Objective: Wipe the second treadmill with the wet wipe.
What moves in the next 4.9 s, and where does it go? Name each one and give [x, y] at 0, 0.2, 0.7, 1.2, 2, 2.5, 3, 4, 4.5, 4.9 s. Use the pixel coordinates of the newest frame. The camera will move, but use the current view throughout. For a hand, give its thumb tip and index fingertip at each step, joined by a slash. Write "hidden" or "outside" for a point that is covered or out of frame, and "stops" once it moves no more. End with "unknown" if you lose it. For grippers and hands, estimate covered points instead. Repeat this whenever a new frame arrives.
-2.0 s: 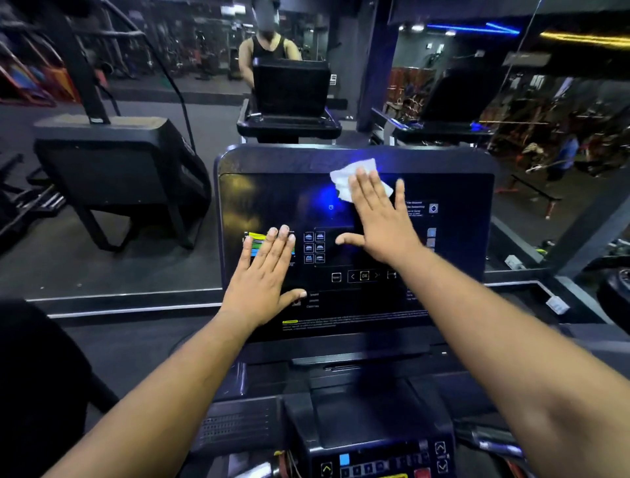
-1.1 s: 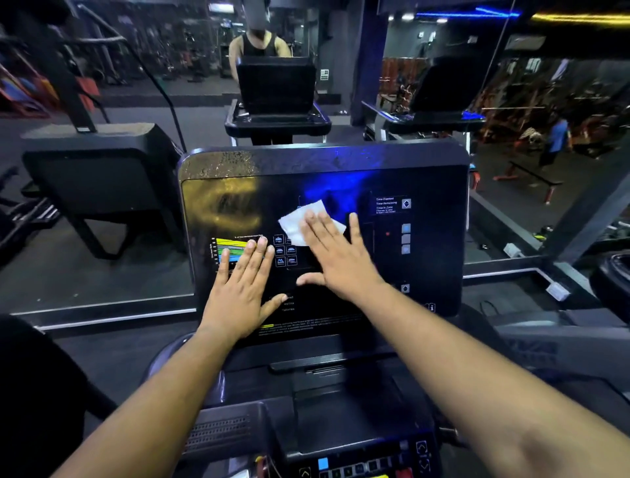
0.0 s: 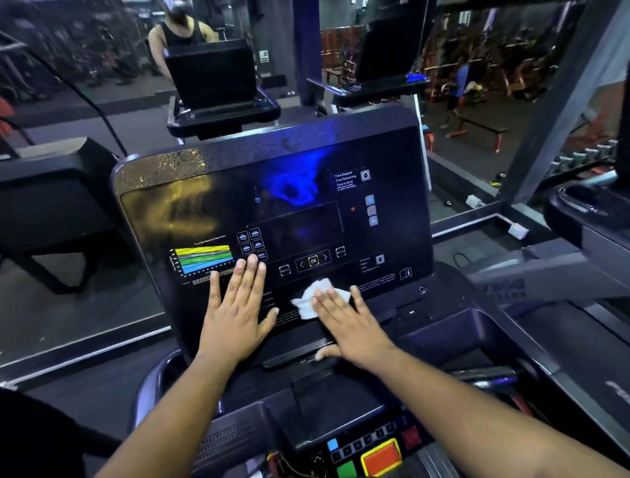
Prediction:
white wet wipe: [320, 299] [396, 259] [333, 172] [385, 185] [404, 209] [428, 226] [432, 290] [295, 355] [319, 391] [318, 426]
left hand: [273, 307]/[256, 265] [282, 304]/[266, 261] [296, 272]/[277, 227] [308, 259]/[291, 215] [332, 241]/[319, 197] [360, 289]/[363, 245] [371, 315]/[366, 280] [278, 384]/[274, 342] [285, 411]/[280, 370] [290, 416]/[286, 379]
right hand: [315, 352]/[320, 295] [362, 301]/[392, 260] [314, 234]/[333, 173] [350, 235]/[379, 187] [371, 259]/[398, 210] [408, 255]/[431, 225] [429, 306]/[428, 290] [301, 378]/[289, 369] [296, 449]/[314, 385] outside/[311, 426]

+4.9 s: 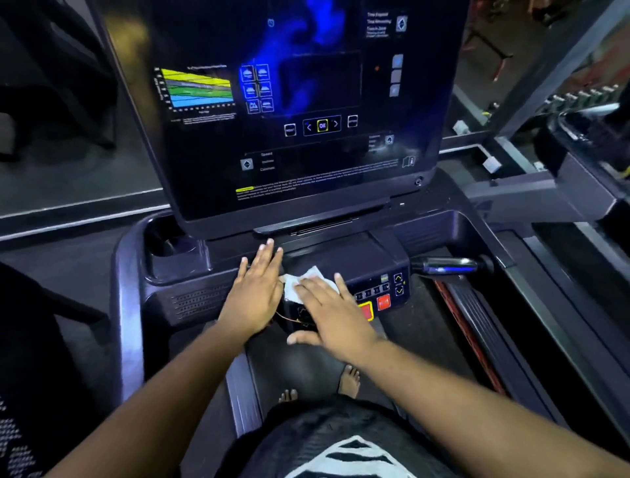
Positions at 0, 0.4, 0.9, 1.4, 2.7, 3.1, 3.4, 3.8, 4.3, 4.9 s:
white wet wipe: [307, 285] [386, 244] [415, 252] [417, 263] [422, 264] [444, 257] [440, 270] [449, 259] [505, 258] [521, 281]
left hand: [279, 277]/[277, 247] [322, 275]/[321, 247] [376, 284]/[373, 245] [417, 279]/[413, 236] [419, 280]/[416, 230] [423, 280]/[414, 230] [419, 279]/[416, 228] [416, 278]/[414, 231] [462, 285]/[471, 241] [465, 285]/[490, 247]
right hand: [286, 341]/[298, 287] [363, 277]/[382, 239] [399, 288]/[420, 248] [413, 272]/[415, 252] [413, 288]/[420, 256] [430, 269]/[437, 260] [423, 306]/[437, 270] [455, 274]/[448, 247] [515, 272]/[505, 248] [511, 297]/[522, 277]

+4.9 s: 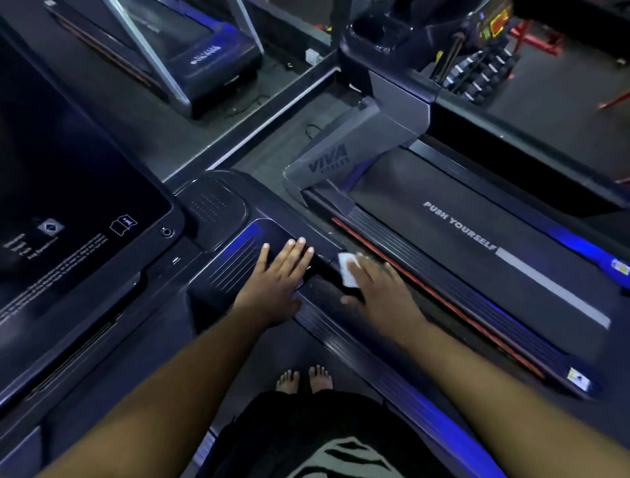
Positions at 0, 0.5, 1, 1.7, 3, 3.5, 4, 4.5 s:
white wet wipe: [350, 269] [377, 277] [375, 284] [475, 360] [503, 396] [557, 421] [563, 428] [518, 401]
left hand: [302, 300]/[306, 247] [309, 299]/[323, 248] [313, 305]/[329, 255] [372, 348]/[402, 302] [419, 381]/[439, 333] [420, 394]/[445, 347] [439, 409]/[477, 368] [386, 358]/[410, 315]
right hand: [344, 297]/[354, 260] [345, 316]/[359, 268] [340, 315]/[360, 265] [433, 382]/[465, 338] [508, 428]/[483, 396] [545, 454]/[556, 403] [569, 465]/[542, 426] [532, 435]/[499, 401]

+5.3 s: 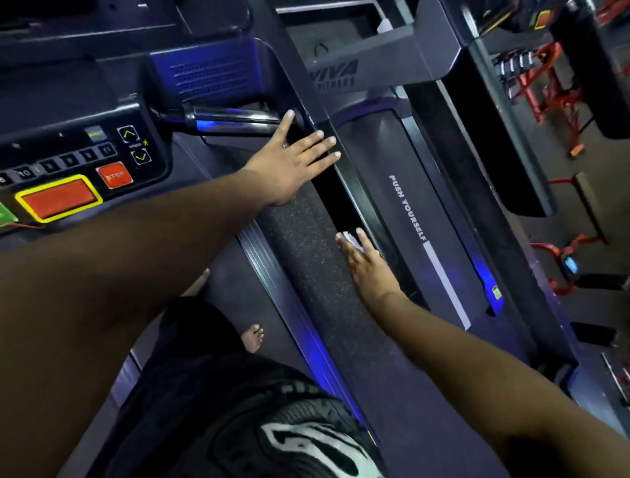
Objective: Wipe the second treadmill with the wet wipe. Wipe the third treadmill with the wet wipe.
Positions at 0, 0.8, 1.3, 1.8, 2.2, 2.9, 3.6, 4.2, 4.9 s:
white wet wipe: [350, 242] [350, 199] [321, 167] [339, 154] [405, 268] outside outside outside outside
left hand: [293, 185]/[335, 149] [282, 164]/[318, 119] [266, 141]/[308, 103] [275, 155]/[309, 105] [324, 230]/[372, 199] [476, 474]/[476, 440] outside outside outside
right hand: [354, 277]/[339, 250] [341, 230]/[332, 196] [321, 206]/[308, 175] [327, 185]/[342, 142] [372, 294]/[410, 264] outside outside outside outside

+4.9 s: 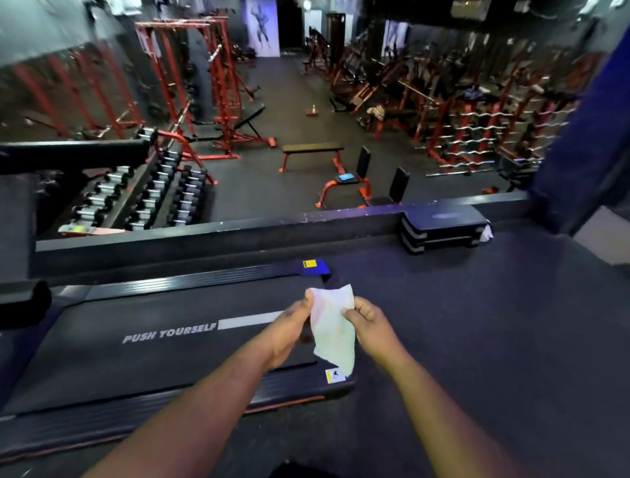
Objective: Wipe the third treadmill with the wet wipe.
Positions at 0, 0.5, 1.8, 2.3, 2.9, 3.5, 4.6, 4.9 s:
white wet wipe: [333, 325] [192, 323] outside outside outside outside outside outside
left hand: [310, 290]/[333, 306] [189, 323]/[191, 320] outside outside outside outside outside outside
right hand: [345, 314]/[336, 311] [195, 315]/[193, 313] outside outside outside outside outside outside

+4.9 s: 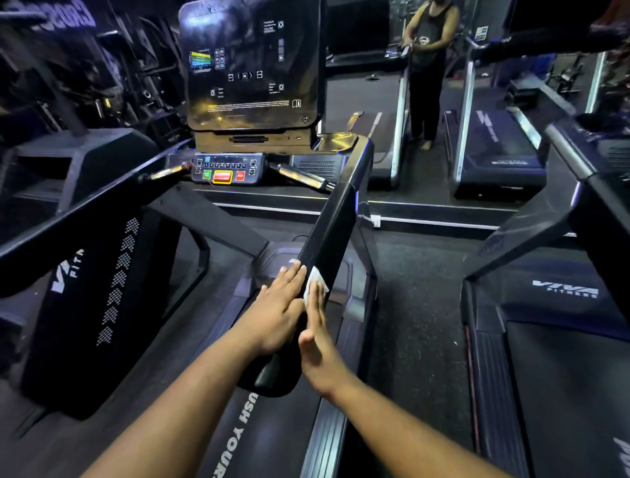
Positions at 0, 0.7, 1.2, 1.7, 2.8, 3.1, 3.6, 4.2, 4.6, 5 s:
white wet wipe: [315, 284] [337, 240] [332, 228] [335, 229] [306, 322] [294, 318] [284, 345] [318, 263] [333, 229] [348, 214]
left hand: [298, 298]/[304, 263] [308, 279]/[310, 247] [309, 276]/[311, 244] [311, 278]/[312, 246] [301, 287]/[301, 257] [288, 315]/[283, 287] [279, 320]/[274, 293] [309, 273]/[303, 249] [322, 244]/[317, 222] [331, 222]/[324, 203]
right hand: [298, 325]/[311, 281] [326, 257]/[336, 235] [320, 241]/[328, 221] [324, 237]/[335, 220] [284, 359]/[311, 312] [263, 367]/[301, 309] [244, 421]/[284, 327] [302, 298]/[323, 262] [323, 276]/[329, 227] [335, 239]/[345, 214]

